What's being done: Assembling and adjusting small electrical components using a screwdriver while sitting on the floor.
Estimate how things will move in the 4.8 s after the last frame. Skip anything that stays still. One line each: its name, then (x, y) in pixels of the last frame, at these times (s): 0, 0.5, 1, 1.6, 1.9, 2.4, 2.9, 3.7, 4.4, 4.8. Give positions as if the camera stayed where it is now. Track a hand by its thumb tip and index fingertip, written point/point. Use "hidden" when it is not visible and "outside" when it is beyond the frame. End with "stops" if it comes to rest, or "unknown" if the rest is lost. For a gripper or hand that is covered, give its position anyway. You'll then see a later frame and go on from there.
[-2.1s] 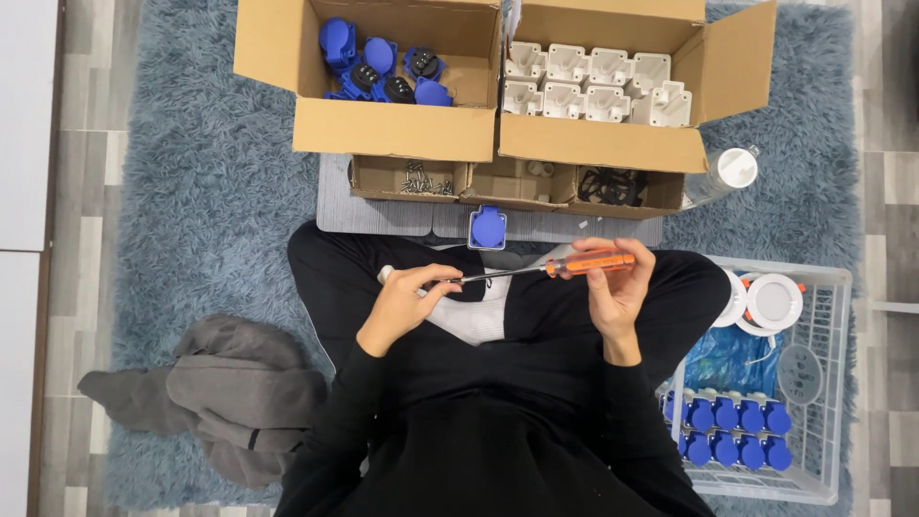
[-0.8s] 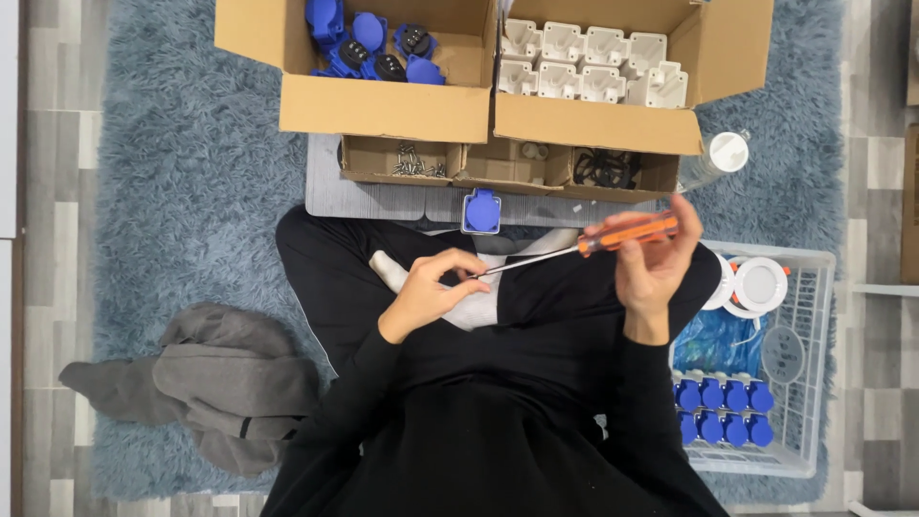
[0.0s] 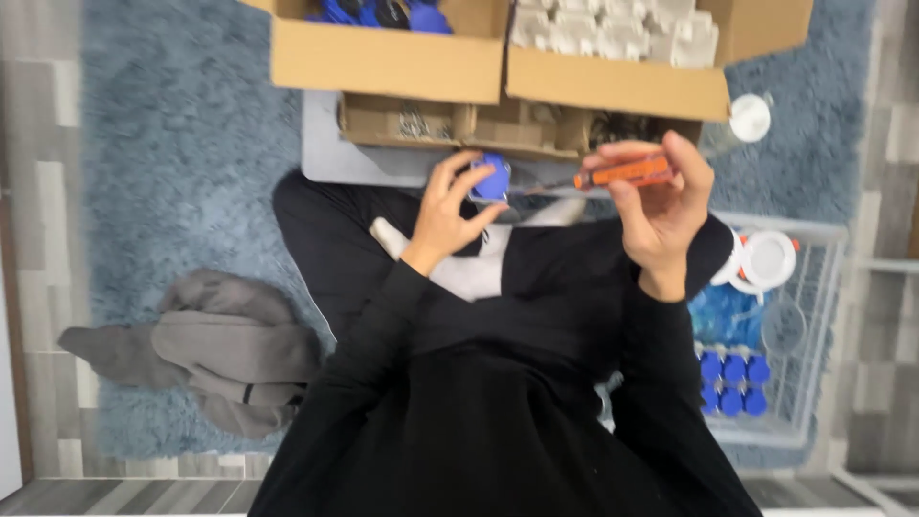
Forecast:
orange-handled screwdriver: (592, 178) (561, 181) (567, 175) (560, 166) (565, 171) (553, 173) (554, 182) (548, 188) (547, 176) (547, 176)
right hand: (615, 181)/(674, 129) (570, 193)/(605, 129) (529, 169)/(573, 112) (545, 171)/(562, 126) (542, 172)/(560, 104) (540, 174)/(550, 128) (568, 188)/(548, 137) (558, 198)/(530, 135) (541, 186)/(533, 116) (532, 171)/(538, 133)

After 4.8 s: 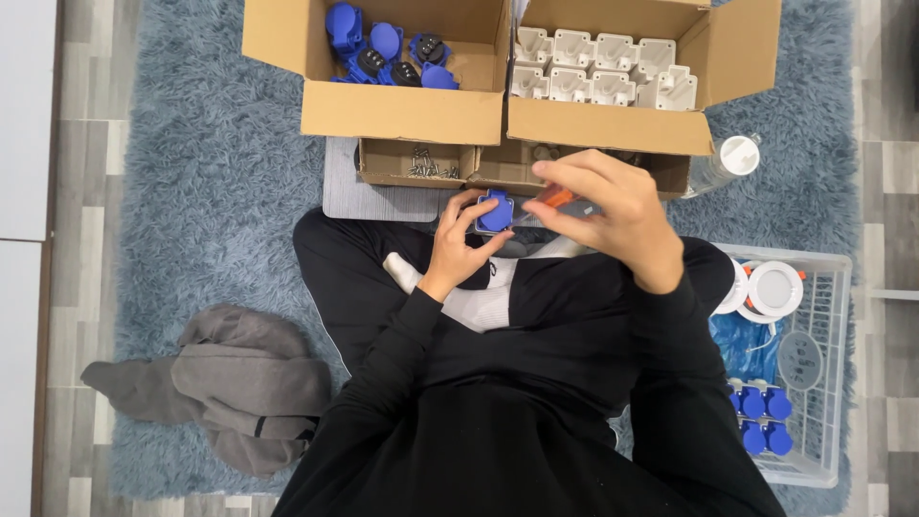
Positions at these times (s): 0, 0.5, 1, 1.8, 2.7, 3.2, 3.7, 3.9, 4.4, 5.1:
orange-handled screwdriver: (546, 201) (545, 208) (542, 210) (545, 209) (556, 203) (497, 161) (491, 162) (515, 161) (557, 213) (566, 231)
small metal screw: hidden hidden hidden hidden hidden hidden hidden (424, 141) (432, 207) (445, 228)
left hand: (511, 234)/(497, 201) (511, 234)/(497, 200) (511, 235)/(498, 202) (511, 233)/(497, 200) (514, 232)/(498, 198) (516, 237)/(501, 200) (516, 236)/(502, 202) (511, 239)/(497, 204) (431, 219)/(420, 196) (441, 230)/(440, 224)
right hand: (533, 198)/(535, 164) (549, 217)/(530, 156) (510, 208)/(529, 168) (521, 199)/(542, 174) (558, 194)/(593, 147) (499, 171)/(519, 151) (488, 171)/(507, 154) (531, 171)/(559, 156) (592, 215)/(623, 202) (601, 232)/(630, 218)

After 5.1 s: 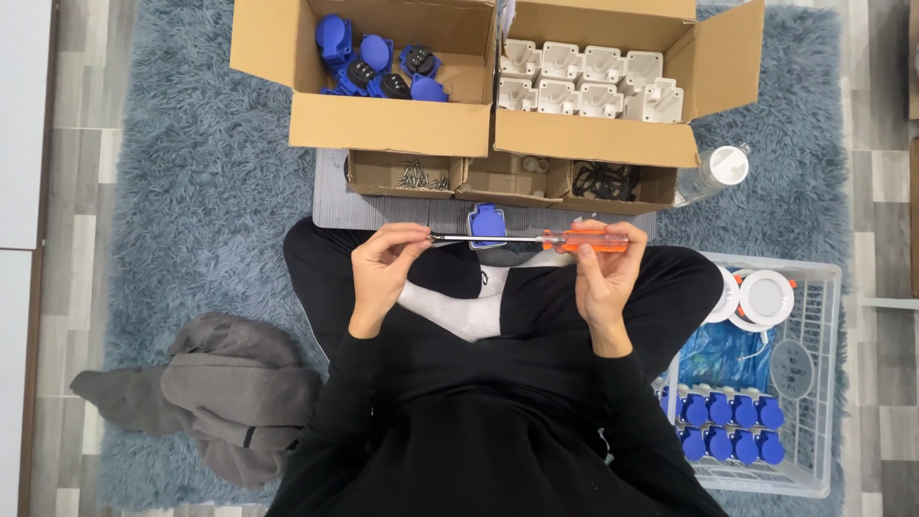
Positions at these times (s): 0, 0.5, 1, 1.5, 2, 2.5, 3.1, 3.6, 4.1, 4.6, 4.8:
orange-handled screwdriver: (551, 240) (552, 243) (511, 263) (462, 259) (429, 225) (454, 220) (469, 233) (480, 227) (475, 228) (475, 221) (479, 217)
left hand: (428, 239)/(427, 234) (430, 244)/(426, 241) (493, 288)/(488, 249) (472, 271)/(470, 237) (450, 235)/(410, 204) (471, 230)/(447, 201) (484, 241)/(483, 213) (491, 237)/(499, 204) (484, 228)/(496, 199) (482, 216)/(496, 184) (488, 224)/(499, 190)
right hand: (585, 242)/(613, 228) (584, 244)/(614, 229) (514, 264)/(543, 223) (487, 257)/(504, 213) (475, 253)/(503, 217) (475, 249)/(503, 213) (471, 242)/(494, 210) stops

